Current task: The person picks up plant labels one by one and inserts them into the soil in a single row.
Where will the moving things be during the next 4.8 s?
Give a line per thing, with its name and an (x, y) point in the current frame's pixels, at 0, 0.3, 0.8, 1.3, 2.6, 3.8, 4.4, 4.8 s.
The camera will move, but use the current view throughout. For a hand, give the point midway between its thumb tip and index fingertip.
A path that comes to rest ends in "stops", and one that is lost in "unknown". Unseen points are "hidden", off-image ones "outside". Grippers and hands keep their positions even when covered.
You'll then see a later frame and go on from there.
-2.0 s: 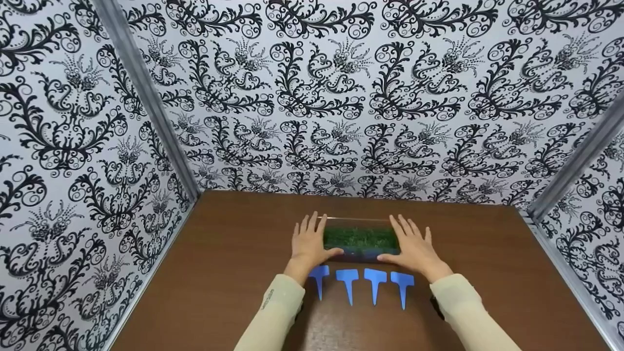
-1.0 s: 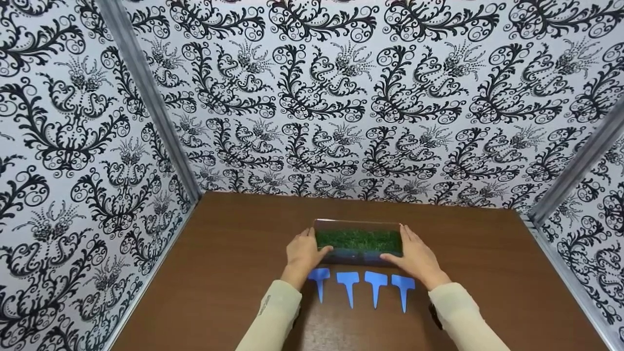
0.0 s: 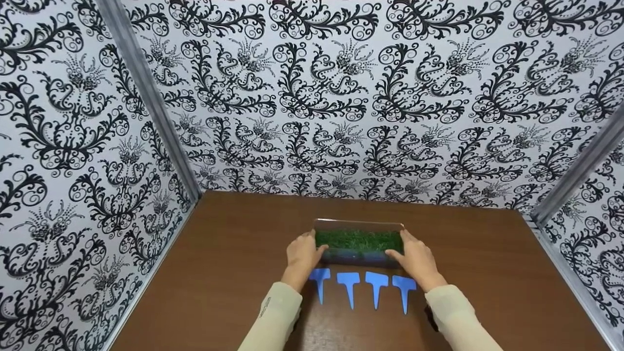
left hand: (323, 240) (323, 241) (323, 240) (323, 240) (320, 242) (309, 256) (311, 268) (311, 270)

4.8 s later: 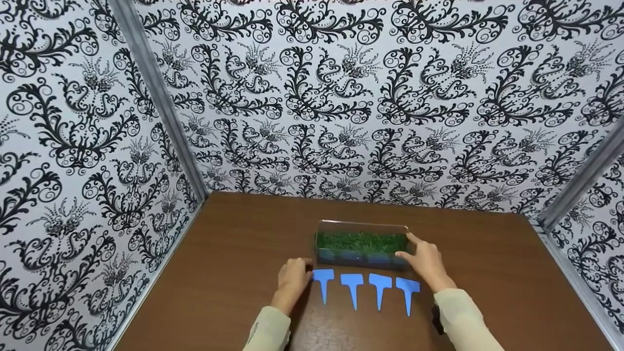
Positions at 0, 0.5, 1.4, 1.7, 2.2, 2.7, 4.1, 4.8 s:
blue T-shaped plant label: (324, 279) (324, 279) (324, 279) (324, 279) (329, 275) (328, 278) (321, 270) (323, 262)
left hand: (315, 270) (317, 274) (321, 285) (324, 285) (320, 281) (322, 286) (323, 283) (325, 276)

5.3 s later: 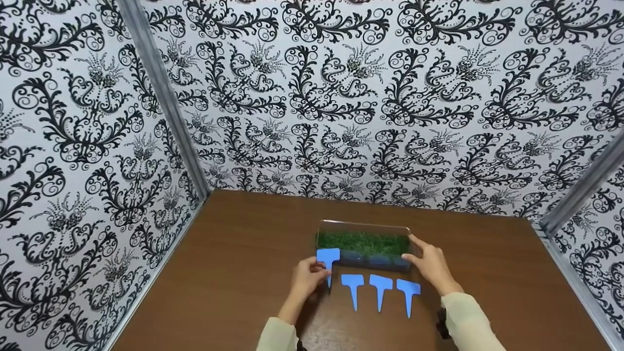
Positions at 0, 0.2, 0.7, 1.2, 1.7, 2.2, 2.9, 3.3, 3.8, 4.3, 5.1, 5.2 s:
blue T-shaped plant label: (329, 259) (329, 257) (332, 256) (334, 255) (337, 256) (340, 255) (343, 256) (344, 256) (346, 255) (349, 253) stops
left hand: (331, 273) (331, 271) (334, 269) (336, 269) (339, 269) (341, 269) (344, 270) (345, 270) (348, 269) (350, 267) (353, 263) (354, 263)

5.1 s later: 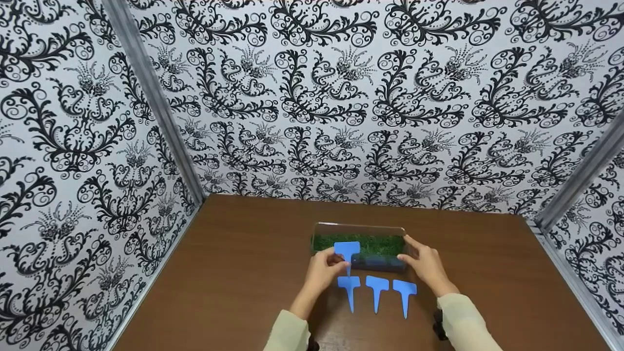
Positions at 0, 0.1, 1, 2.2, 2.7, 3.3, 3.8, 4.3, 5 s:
blue T-shaped plant label: (347, 253) (347, 252) (352, 246) (361, 238) (365, 235) (370, 234) (374, 232) stops
left hand: (349, 265) (349, 264) (353, 258) (362, 249) (366, 246) (369, 244) (373, 242) stops

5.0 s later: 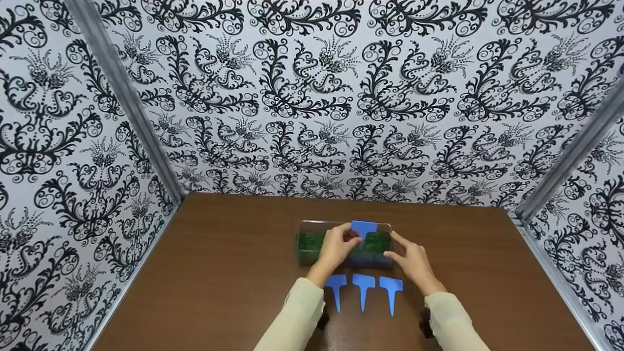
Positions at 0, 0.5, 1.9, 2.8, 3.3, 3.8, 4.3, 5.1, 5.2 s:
blue T-shaped plant label: (363, 231) (365, 232) (376, 229) (380, 230) (381, 230) (381, 228) (379, 232) stops
left hand: (363, 240) (365, 240) (375, 238) (379, 237) (379, 238) (380, 236) (377, 239) stops

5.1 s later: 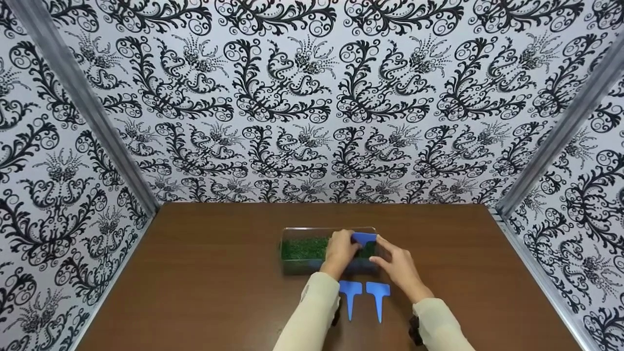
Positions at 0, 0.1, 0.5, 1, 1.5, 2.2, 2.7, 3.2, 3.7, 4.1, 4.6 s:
left hand: (361, 246) (362, 247) (361, 248) (360, 248) (357, 247) (347, 246) (335, 244) (332, 252) (331, 267) (328, 282) (324, 293)

